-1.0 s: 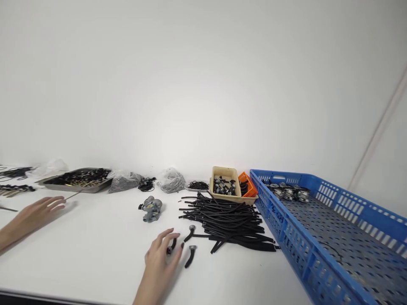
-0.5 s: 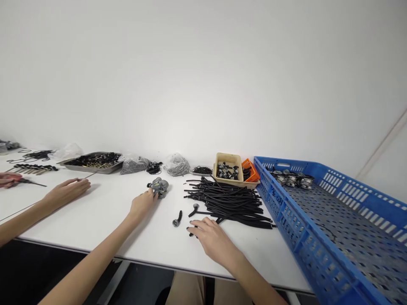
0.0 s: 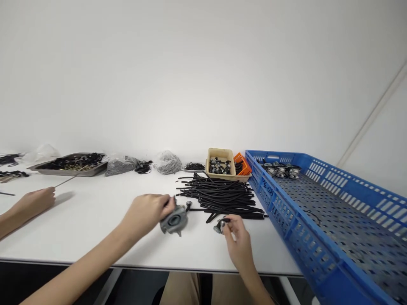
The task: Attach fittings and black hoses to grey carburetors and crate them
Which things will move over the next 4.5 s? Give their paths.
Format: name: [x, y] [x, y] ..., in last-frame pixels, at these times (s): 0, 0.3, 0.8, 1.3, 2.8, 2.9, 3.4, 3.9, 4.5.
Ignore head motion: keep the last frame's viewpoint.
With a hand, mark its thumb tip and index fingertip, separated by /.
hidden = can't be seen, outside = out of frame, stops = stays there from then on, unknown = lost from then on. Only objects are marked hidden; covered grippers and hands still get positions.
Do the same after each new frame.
grey carburetor: [174, 220] [231, 240] [236, 227] [234, 220] stops
metal cap fitting with black elbow: [221, 225] [251, 223] [257, 221] [252, 219] [248, 212] stops
left hand: [170, 200]/[165, 209] [236, 222]/[225, 228] [240, 252]/[237, 213] [240, 246]/[235, 204] [238, 230]/[236, 205] stops
right hand: [224, 222]/[223, 219] [257, 218]/[257, 217] [258, 221]/[255, 217] [251, 220]/[249, 219] [246, 212]/[243, 212] [246, 213]/[243, 212] [246, 213]/[242, 213] [244, 214]/[243, 210] [250, 215]/[245, 214]

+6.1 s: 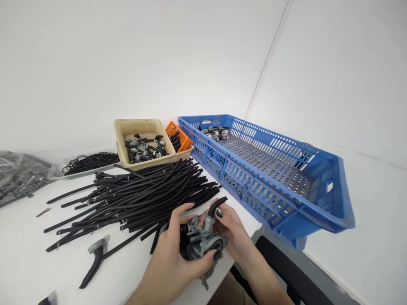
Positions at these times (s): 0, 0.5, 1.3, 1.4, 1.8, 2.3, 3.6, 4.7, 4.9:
grey carburetor: [203, 245] [203, 244] [203, 243] [203, 242] [204, 244] [204, 244] [204, 246] [203, 254] [201, 257]
metal cap fitting with black elbow: [215, 207] [209, 207] [209, 207] [208, 207] [211, 206] [215, 207] [217, 211] [214, 213] [213, 215]
right hand: [215, 210]/[210, 214] [211, 217]/[207, 212] [216, 212]/[214, 214] [214, 216]/[212, 211] [210, 226]/[206, 218] [214, 215]/[204, 213] [214, 222]/[203, 222] [216, 210]/[207, 208] [216, 214]/[208, 211]

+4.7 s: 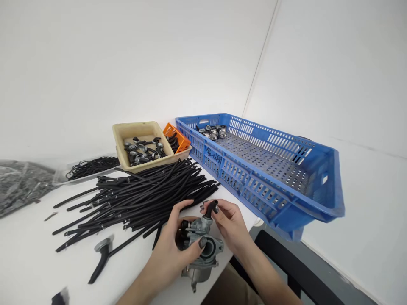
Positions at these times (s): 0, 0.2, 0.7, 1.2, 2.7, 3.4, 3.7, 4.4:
grey carburetor: [201, 248] [199, 251] [197, 231] [199, 250] [177, 227] [172, 225] stops
metal cap fitting with black elbow: [211, 209] [209, 211] [193, 196] [192, 212] [170, 192] [164, 189] stops
long black hose with clip: hidden hidden hidden hidden [233, 188] [246, 206] [247, 209] [242, 263]
left hand: [203, 236]/[192, 203] [203, 237]/[192, 204] [193, 229]/[180, 197] [171, 265]/[189, 201] [172, 214]/[171, 203] [173, 211]/[166, 204] [174, 213]/[166, 206] [172, 211]/[163, 208]
right hand: [212, 207]/[203, 205] [212, 210]/[204, 208] [194, 258]/[199, 201] [197, 278]/[201, 235] [214, 199]/[215, 205] [198, 230]/[199, 233] [198, 238]/[199, 240] [192, 242]/[193, 248]

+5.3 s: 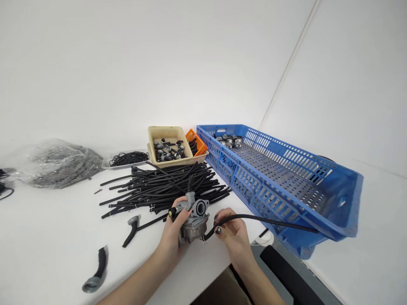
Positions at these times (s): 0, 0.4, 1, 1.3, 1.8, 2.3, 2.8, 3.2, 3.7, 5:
long black hose with clip: [258, 219] [247, 213] [252, 226] [252, 226] [260, 250] [253, 254] [249, 254] [250, 249] [247, 246] [235, 218]
left hand: [193, 204]/[189, 201] [197, 210]/[193, 202] [192, 205]/[184, 201] [192, 205]/[184, 202] [190, 204]/[182, 202] [187, 207]/[180, 203] [187, 206]/[179, 203] [191, 206]/[180, 203] [192, 205]/[181, 203] [191, 205]/[187, 204]
right hand: [215, 228]/[218, 222] [211, 222]/[215, 216] [213, 221]/[213, 230] [213, 223]/[218, 238] [204, 231]/[207, 243] [204, 233]/[204, 246] [202, 238]/[203, 255] [203, 229]/[203, 249] [203, 228]/[203, 246] [204, 236]/[217, 228]

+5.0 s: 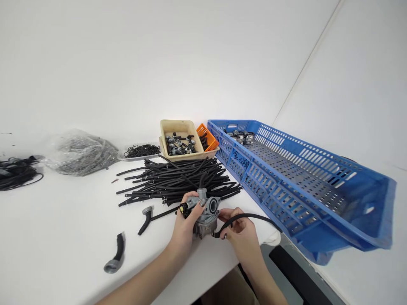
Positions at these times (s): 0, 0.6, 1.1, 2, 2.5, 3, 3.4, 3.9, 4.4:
grey carburetor: [203, 215] [206, 216] [205, 217] [213, 234] [213, 236] [211, 220] [200, 211] [198, 209] [202, 210]
metal cap fitting with black elbow: [202, 181] [205, 183] [204, 183] [218, 200] [219, 201] [212, 186] [202, 179] [200, 178] [204, 180]
long black hose with clip: [248, 215] [246, 213] [228, 201] [210, 201] [209, 206] [202, 211] [203, 210] [203, 206] [205, 207]
left hand: [205, 199]/[199, 198] [208, 200]/[201, 199] [205, 200]/[200, 199] [200, 202]/[214, 204] [203, 201]/[213, 206] [204, 204]/[210, 199] [202, 201]/[193, 193] [201, 201]/[193, 192] [203, 202]/[197, 194]
right hand: [216, 231]/[228, 224] [220, 230]/[238, 237] [218, 227]/[226, 218] [222, 284]/[230, 201] [219, 281]/[226, 201] [226, 242]/[230, 194] [226, 226]/[224, 226] [222, 225]/[216, 226] [229, 225]/[223, 226]

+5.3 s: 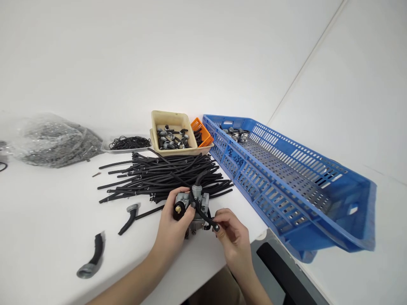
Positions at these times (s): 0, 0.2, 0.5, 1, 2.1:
grey carburetor: [194, 211] [193, 211] [193, 211] [197, 215] [201, 220]
metal cap fitting with black elbow: [199, 179] [198, 178] [198, 179] [205, 184] [205, 192]
left hand: [194, 201]/[188, 192] [194, 201]/[188, 192] [192, 200]/[188, 192] [195, 202]/[195, 193] [190, 205]/[191, 184]
right hand: [216, 222]/[212, 224] [215, 223]/[211, 226] [213, 220]/[209, 224] [212, 220]/[212, 197] [196, 239]/[214, 197]

